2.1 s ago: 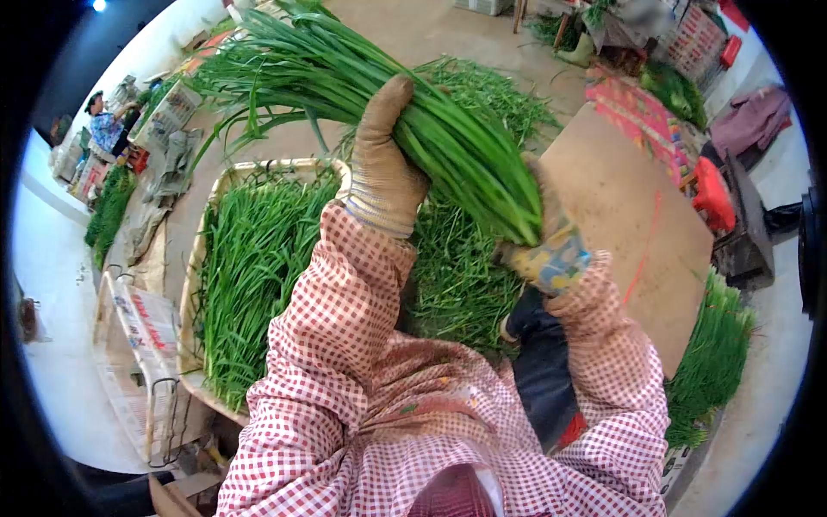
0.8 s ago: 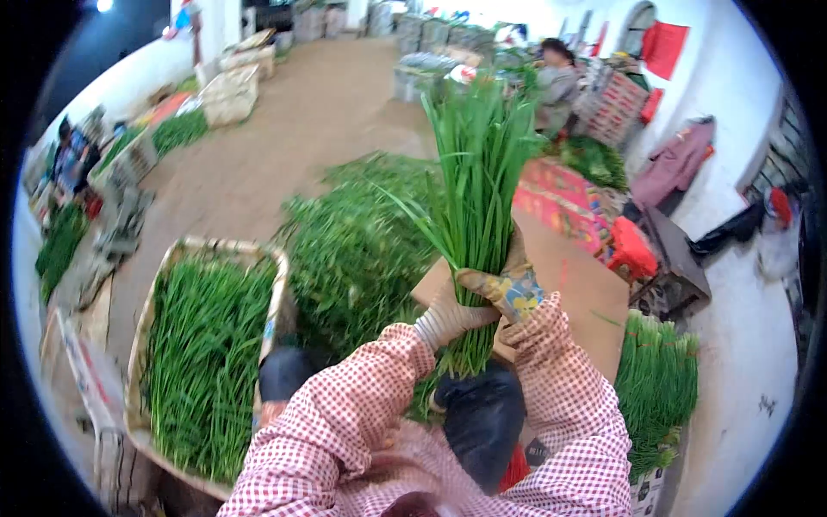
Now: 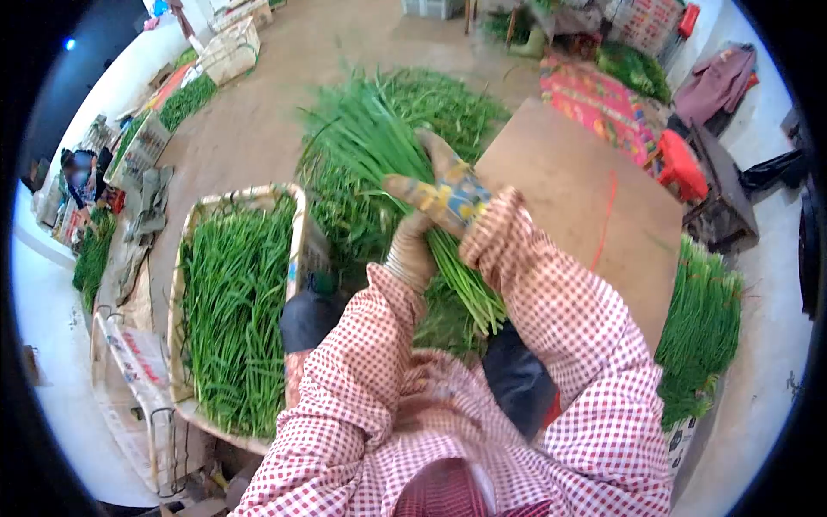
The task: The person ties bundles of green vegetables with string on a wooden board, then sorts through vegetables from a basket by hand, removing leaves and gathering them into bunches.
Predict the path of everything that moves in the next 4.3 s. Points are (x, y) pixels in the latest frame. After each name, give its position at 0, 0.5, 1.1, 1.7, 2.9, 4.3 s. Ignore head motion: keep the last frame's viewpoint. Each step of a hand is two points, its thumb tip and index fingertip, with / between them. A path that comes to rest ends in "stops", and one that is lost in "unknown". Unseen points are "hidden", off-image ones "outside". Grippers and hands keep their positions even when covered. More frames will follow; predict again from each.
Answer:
bunch of green chives: (407, 187) (357, 251) (343, 244) (350, 201) (428, 187) (574, 203)
left hand: (437, 209)/(456, 182) (342, 246)/(354, 198) (347, 223)/(359, 212) (364, 210)/(379, 192) (396, 319)/(396, 305) (477, 125)/(460, 116)
right hand: (390, 179)/(418, 133) (476, 269)/(447, 268) (445, 315)/(445, 280) (417, 311)/(436, 232) (511, 223)/(505, 218) (607, 278)/(599, 249)

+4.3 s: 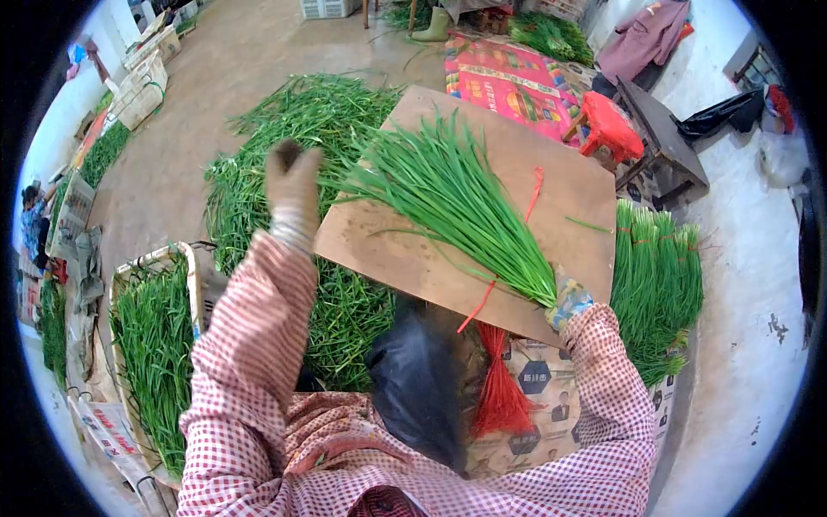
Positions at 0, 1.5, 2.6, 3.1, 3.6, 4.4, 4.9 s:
bunch of green chives: (465, 207) (450, 194) hidden hidden hidden hidden hidden
bunch of green chives: hidden hidden hidden hidden (163, 443) (175, 454) (159, 466)
left hand: (318, 149)/(301, 142) (439, 433)/(448, 412) (194, 455)/(179, 451) (194, 453)/(180, 450) (193, 481)/(197, 477) (202, 481)/(201, 476) (182, 472)/(179, 478)
right hand: (520, 289)/(506, 256) (513, 217)/(522, 174) (161, 444)/(149, 446) (144, 446)/(128, 445) (188, 472)/(178, 463) (195, 477)/(186, 462) (170, 473)/(160, 465)

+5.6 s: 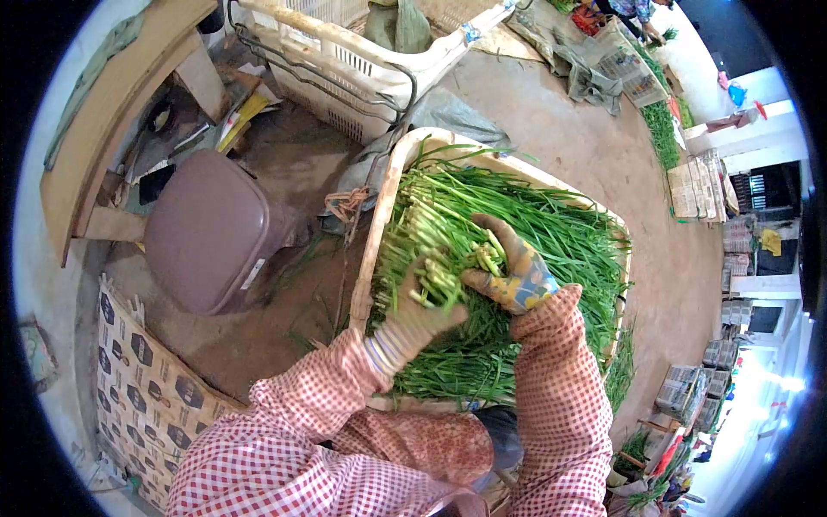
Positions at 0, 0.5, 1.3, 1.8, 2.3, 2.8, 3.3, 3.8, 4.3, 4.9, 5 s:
bunch of green chives: (472, 265) (505, 304) (525, 329) (519, 334) (515, 334) (623, 334) (717, 410) (634, 495) outside (573, 513) outside
left hand: (463, 309)/(434, 250) (518, 321)/(502, 272) (477, 353)/(490, 313) (524, 266)/(532, 241) (479, 218)/(500, 206) (496, 264)/(495, 236) (492, 256)/(491, 231) outside/(581, 505) (592, 492)/(580, 502) (586, 493)/(586, 511) (581, 514)/outside
right hand: (466, 280)/(481, 220) (477, 361)/(495, 263) (501, 328)/(521, 310) (498, 337)/(517, 312) (493, 336)/(508, 312) (637, 325)/(659, 305) unknown

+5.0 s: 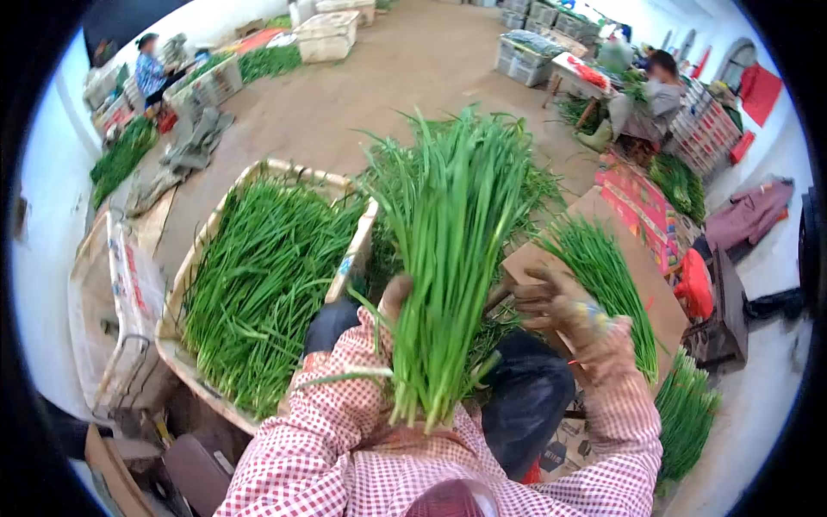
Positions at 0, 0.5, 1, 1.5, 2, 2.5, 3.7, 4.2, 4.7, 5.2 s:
bunch of green chives: (446, 271) (645, 154) (531, 153) (573, 203) (431, 329) (394, 384) (394, 389) (402, 387) (403, 394) (394, 394)
left hand: (399, 274)/(462, 258) (612, 259)/(610, 189) (522, 226)/(532, 221) (470, 317)/(453, 283) (437, 314)/(463, 315) (365, 450)/(380, 409) (385, 446)/(381, 402) (394, 451)/(379, 391) (395, 404)/(399, 409) (387, 451)/(358, 404)
right hand: (558, 296)/(538, 278) (615, 220)/(621, 178) (551, 227)/(521, 201) (522, 234)/(524, 195) (424, 393)/(408, 366) (521, 321)/(481, 306) (525, 309)/(518, 306) (426, 365)/(436, 328) (429, 359)/(421, 340) (456, 298)/(457, 293)

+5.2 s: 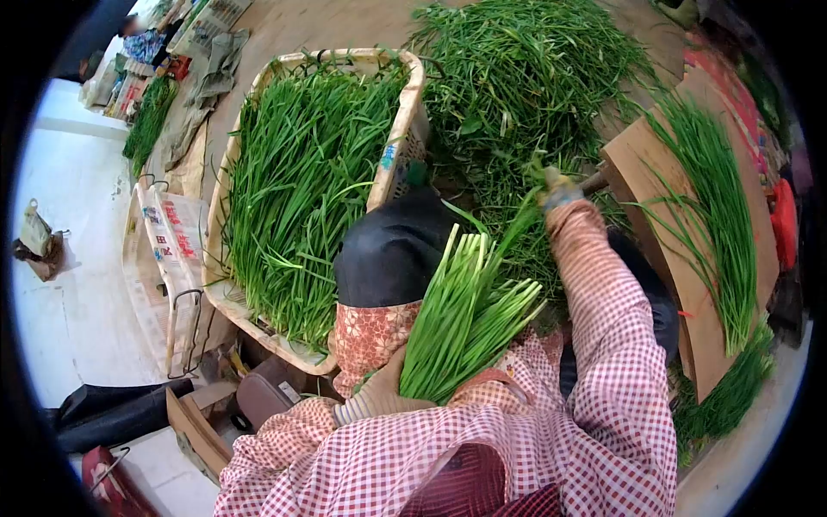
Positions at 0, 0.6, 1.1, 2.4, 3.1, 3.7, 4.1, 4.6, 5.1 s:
bunch of green chives: (455, 330) (466, 331) (465, 328) (449, 337) hidden hidden hidden (419, 323) (427, 320)
left hand: (439, 408)/(412, 339) (445, 380)/(444, 340) (429, 412)/(448, 352) (414, 412)/(413, 348) unknown
right hand: (539, 190)/(541, 183) (501, 222)/(504, 223) (486, 275)/(472, 236) (492, 215)/(493, 204) (578, 291)/(570, 288) (504, 275)/(501, 261) (540, 302)/(538, 282) (577, 244)/(577, 247) (525, 237)/(517, 227)

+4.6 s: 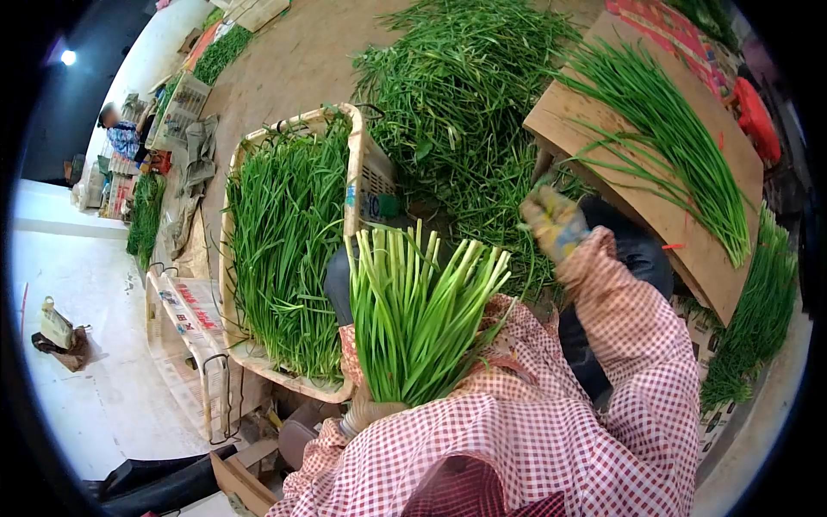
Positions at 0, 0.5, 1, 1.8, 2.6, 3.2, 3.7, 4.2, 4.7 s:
bunch of green chives: (413, 330) (418, 325) (429, 323) (425, 327) (469, 319) (477, 328) (442, 325) (444, 323) (417, 326)
left hand: (405, 412)/(393, 368) (413, 406)/(403, 363) (409, 364)/(400, 327) (405, 362)/(397, 328) (424, 390)/(424, 345) (443, 403)/(473, 332) (437, 382)/(436, 327) (437, 375)/(434, 322) (409, 363)/(415, 325)
right hand: (517, 212)/(521, 215) (482, 226)/(473, 220) (455, 260)/(457, 254) (534, 220)/(530, 202) (522, 201)/(468, 201) (534, 207)/(512, 207) (516, 286)/(510, 255) (489, 227)/(483, 210) (500, 294)/(483, 264)

